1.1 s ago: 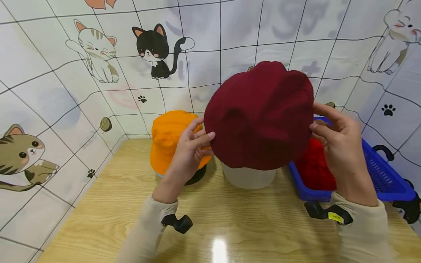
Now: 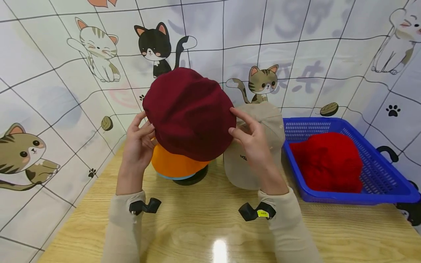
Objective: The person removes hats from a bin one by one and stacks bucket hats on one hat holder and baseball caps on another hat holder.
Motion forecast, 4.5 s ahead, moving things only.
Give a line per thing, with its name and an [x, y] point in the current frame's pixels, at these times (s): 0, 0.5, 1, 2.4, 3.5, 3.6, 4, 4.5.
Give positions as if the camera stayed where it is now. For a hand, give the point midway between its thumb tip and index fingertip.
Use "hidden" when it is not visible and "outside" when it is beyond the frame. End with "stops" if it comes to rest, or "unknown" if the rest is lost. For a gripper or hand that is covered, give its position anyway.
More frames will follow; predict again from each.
maroon bucket hat: [189, 115] [181, 118] [178, 122] [178, 130] [180, 132] stops
left hand: [156, 117] [150, 119] [149, 120] [150, 126] [155, 130] [155, 130] [156, 131] [157, 135]
right hand: [235, 117] [222, 126] [213, 133] [211, 139] [210, 141] stops

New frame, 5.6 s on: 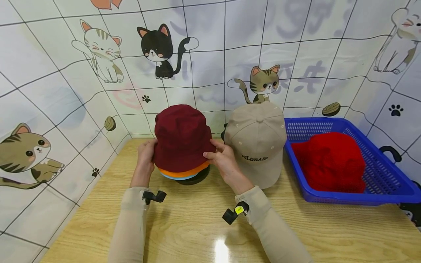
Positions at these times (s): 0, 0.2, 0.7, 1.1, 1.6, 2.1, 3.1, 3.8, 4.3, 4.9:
left hand: [160, 143] [160, 144] [161, 145] [163, 146] [162, 145] [161, 144] [145, 131] [185, 130] [247, 165] [302, 184]
right hand: [209, 146] [209, 147] [208, 149] [207, 149] [208, 150] [210, 149] [202, 146] [263, 127] [334, 117] [358, 133]

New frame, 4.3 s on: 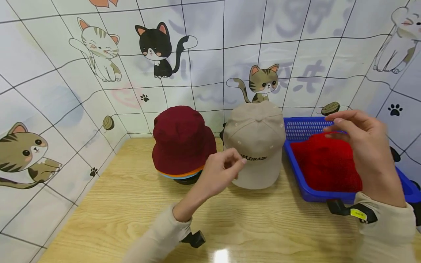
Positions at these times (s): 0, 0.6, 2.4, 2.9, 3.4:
bright red bucket hat: [327, 162] [327, 162] [338, 150] [347, 144] [342, 146]
left hand: [246, 166] [301, 184] [313, 178] [313, 176] [313, 173]
right hand: [333, 117] [357, 133] [367, 121] [394, 110] [387, 107]

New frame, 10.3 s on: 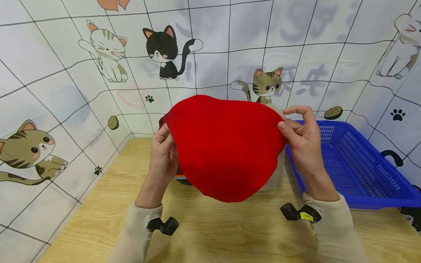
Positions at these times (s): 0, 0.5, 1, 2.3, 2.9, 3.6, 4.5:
bright red bucket hat: [226, 145] [188, 133] [188, 125] [185, 129] [184, 133] [185, 137] [186, 140]
left hand: [180, 129] [149, 119] [149, 122] [157, 125] [158, 130] [161, 134] [163, 140]
right hand: [284, 119] [241, 124] [228, 119] [217, 137] [214, 141] [213, 146] [211, 149]

